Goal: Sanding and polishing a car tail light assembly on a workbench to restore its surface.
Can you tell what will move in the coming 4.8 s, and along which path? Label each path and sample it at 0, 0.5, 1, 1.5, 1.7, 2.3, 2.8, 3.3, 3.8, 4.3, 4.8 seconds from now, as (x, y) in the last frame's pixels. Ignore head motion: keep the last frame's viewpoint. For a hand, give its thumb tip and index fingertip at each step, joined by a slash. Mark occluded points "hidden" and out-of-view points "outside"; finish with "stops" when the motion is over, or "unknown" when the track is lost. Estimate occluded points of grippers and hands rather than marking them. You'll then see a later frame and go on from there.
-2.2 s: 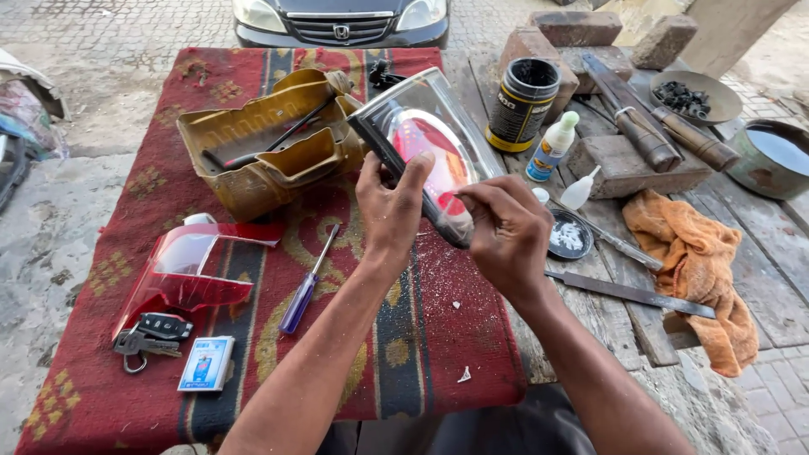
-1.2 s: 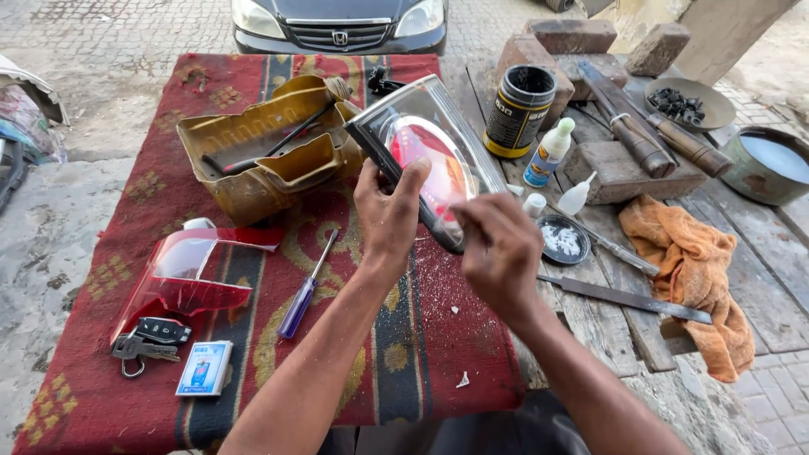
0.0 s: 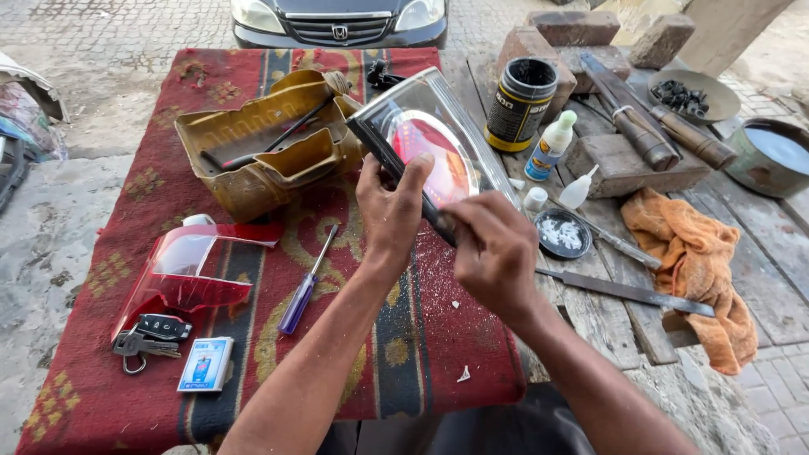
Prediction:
clear and red tail light assembly: (427, 149) (427, 153) (426, 152) (426, 152) (425, 152) (427, 151) (426, 150) (425, 151) (435, 169) stops
small thin scraper blade: hidden (451, 200) (451, 196) hidden hidden hidden hidden hidden (436, 197) (405, 207) (410, 202)
left hand: (432, 148)/(413, 161) (433, 151)/(415, 165) (430, 151)/(413, 165) (430, 149)/(413, 165) (430, 149)/(413, 165) (434, 146)/(416, 162) (433, 148)/(415, 162) (427, 149)/(411, 165) (416, 142)/(414, 158) (418, 138)/(419, 158) (413, 144)/(412, 164)
right hand: (448, 214)/(439, 213) (464, 200)/(457, 203) (465, 196)/(456, 200) (459, 206)/(449, 212) (464, 198)/(455, 204) (459, 210)/(449, 217) (460, 199)/(452, 203) (453, 206)/(445, 212) (448, 194)/(441, 194) (416, 202)/(406, 204) (408, 217)/(399, 223)

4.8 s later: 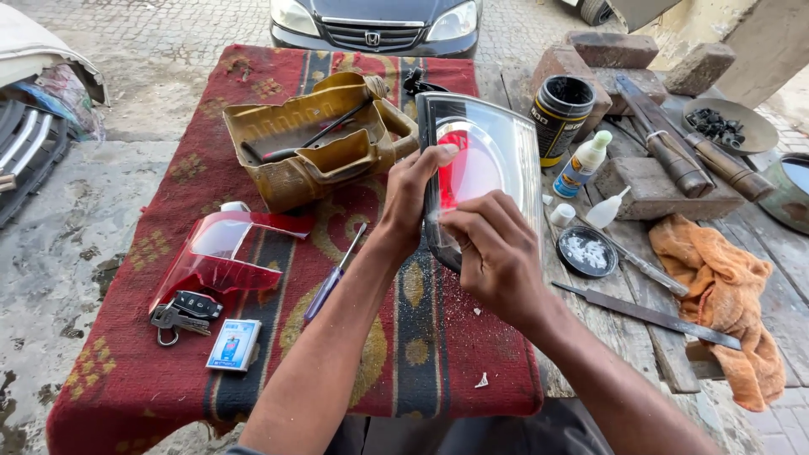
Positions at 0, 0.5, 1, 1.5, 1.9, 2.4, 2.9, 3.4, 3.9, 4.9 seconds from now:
clear and red tail light assembly: (478, 174) (476, 178) (479, 180) (461, 172) (446, 158) (446, 159) stops
small thin scraper blade: (449, 207) (453, 203) (458, 199) (482, 204) (461, 214) (465, 207) hidden hidden hidden (472, 204)
left hand: (454, 151)/(449, 170) (454, 153)/(451, 172) (458, 156)/(451, 177) (446, 150)/(442, 155) (449, 152)/(434, 147) (446, 153)/(432, 152) (446, 155)/(433, 156) (447, 155)/(434, 161) (449, 155)/(437, 160) (454, 156)/(443, 163)
right hand: (445, 221)/(436, 226) (459, 212)/(453, 219) (464, 194)/(461, 202) (494, 199)/(488, 202) (473, 212)/(467, 213) (480, 208)/(472, 209) (477, 211)/(471, 212) (472, 222)/(463, 225) (477, 216)/(469, 220) (489, 201)/(483, 204)

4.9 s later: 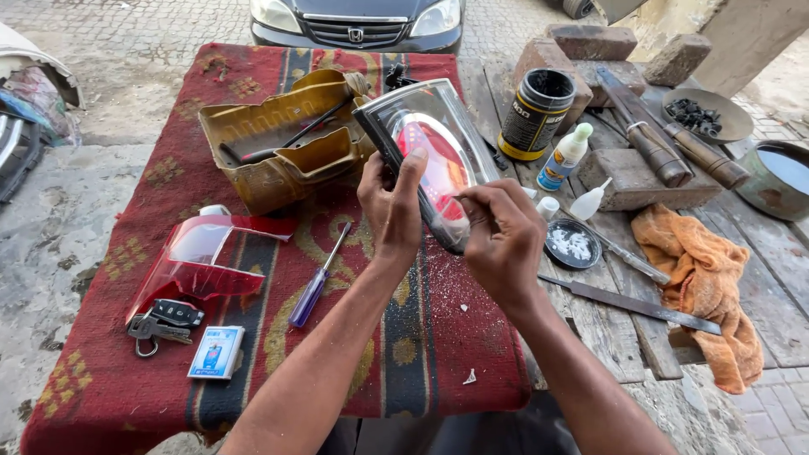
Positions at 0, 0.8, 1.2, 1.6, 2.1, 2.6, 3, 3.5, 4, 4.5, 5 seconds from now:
clear and red tail light assembly: (427, 158) (433, 160) (434, 160) (434, 161) (436, 162) (434, 176) (442, 162) (451, 165) (439, 155) stops
small thin scraper blade: (451, 197) hidden hidden hidden hidden hidden (476, 211) (464, 181) (422, 176) hidden hidden
left hand: (431, 149)/(422, 156) (429, 152)/(422, 161) (430, 150)/(423, 162) (435, 148)/(427, 159) (421, 137)/(418, 152) (428, 129)/(423, 143) (435, 135)/(406, 127) (433, 143)/(412, 122) (425, 131)/(419, 124) (420, 138)/(421, 133) (419, 138)/(419, 132)
right hand: (468, 194)/(462, 197) (455, 225)/(447, 228) (458, 223)/(447, 224) (466, 206)/(458, 210) (463, 232)/(454, 235) (482, 219)/(478, 216) (483, 214)/(482, 211) (481, 178)/(472, 176) (428, 167)/(423, 172) (428, 174)/(422, 185) (423, 164)/(419, 173)

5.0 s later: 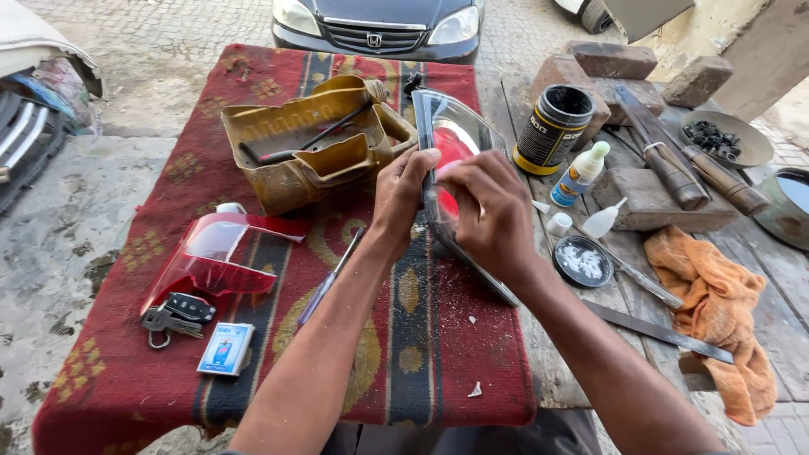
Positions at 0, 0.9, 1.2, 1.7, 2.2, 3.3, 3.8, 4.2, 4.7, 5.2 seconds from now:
clear and red tail light assembly: (455, 164) (436, 156) (436, 156) (434, 160) (443, 153) (447, 171) (451, 176) (453, 183) (468, 179) (514, 149)
small thin scraper blade: hidden (480, 198) (481, 196) (483, 201) (511, 186) (514, 182) (516, 184) (519, 187) hidden hidden
left hand: (439, 150)/(439, 143) (418, 148)/(397, 144) (423, 145)/(400, 145) (426, 139)/(408, 158) (442, 177)/(429, 169) (351, 99)/(429, 161) (431, 167)/(414, 169) (434, 169)/(426, 181) (442, 171)/(433, 186) (411, 127)/(450, 145)
right hand: (444, 177)/(439, 185) (491, 200)/(483, 199) (491, 198)/(485, 198) (493, 203)/(488, 204) (512, 188)/(512, 184) (516, 185)/(521, 177) (526, 178)/(527, 169) (529, 189)/(526, 183) (555, 159)/(555, 155) (603, 136)/(619, 125)

